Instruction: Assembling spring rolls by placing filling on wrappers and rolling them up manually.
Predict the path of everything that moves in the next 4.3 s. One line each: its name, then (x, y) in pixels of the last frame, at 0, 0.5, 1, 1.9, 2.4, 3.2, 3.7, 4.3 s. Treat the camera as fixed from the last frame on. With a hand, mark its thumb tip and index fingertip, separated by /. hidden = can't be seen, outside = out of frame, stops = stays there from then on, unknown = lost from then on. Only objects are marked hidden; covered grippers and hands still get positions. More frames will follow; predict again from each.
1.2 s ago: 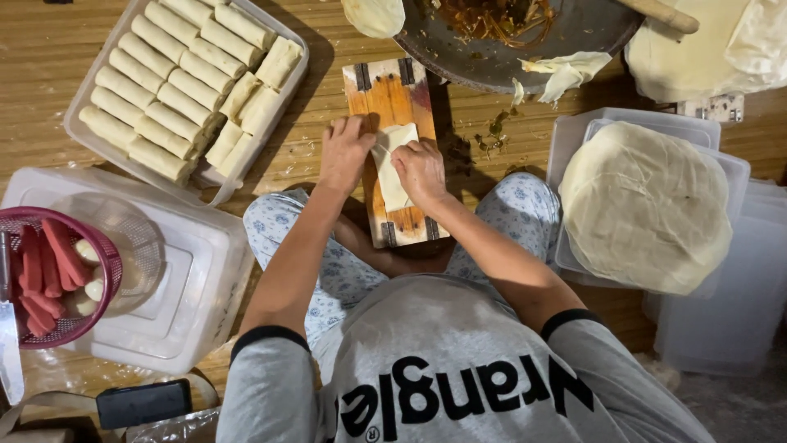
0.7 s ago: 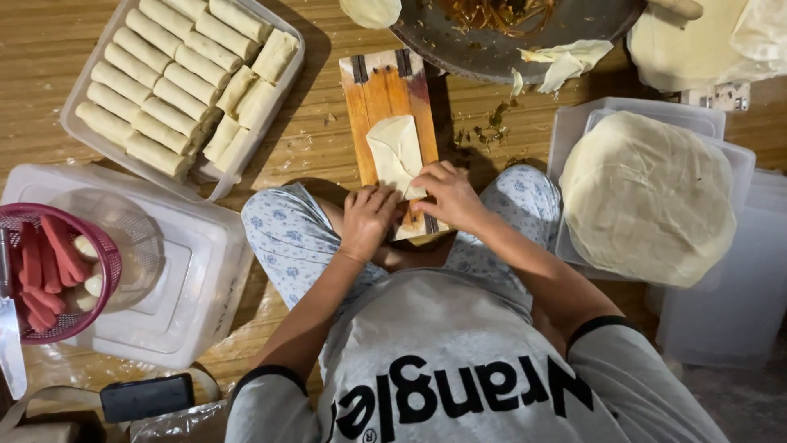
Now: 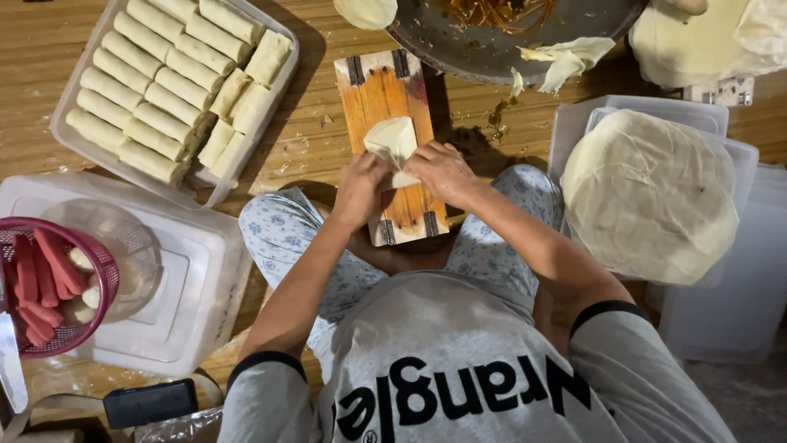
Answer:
pale spring roll in wrapper: (393, 153) (391, 146) (393, 146) (388, 124) (392, 113) (391, 192) (393, 193) (394, 199)
left hand: (392, 188)/(392, 173) (384, 162)/(380, 159) (385, 173)/(381, 153) (373, 129)/(368, 122) (384, 128)/(381, 92) (389, 195)/(390, 187) (393, 210)/(377, 161) (385, 186)/(377, 149)
right hand: (411, 173)/(412, 171) (413, 162)/(413, 156) (415, 161)/(412, 143) (403, 126)/(400, 116) (393, 128)/(394, 107) (398, 193)/(398, 189) (395, 214)/(397, 170) (403, 207)/(398, 188)

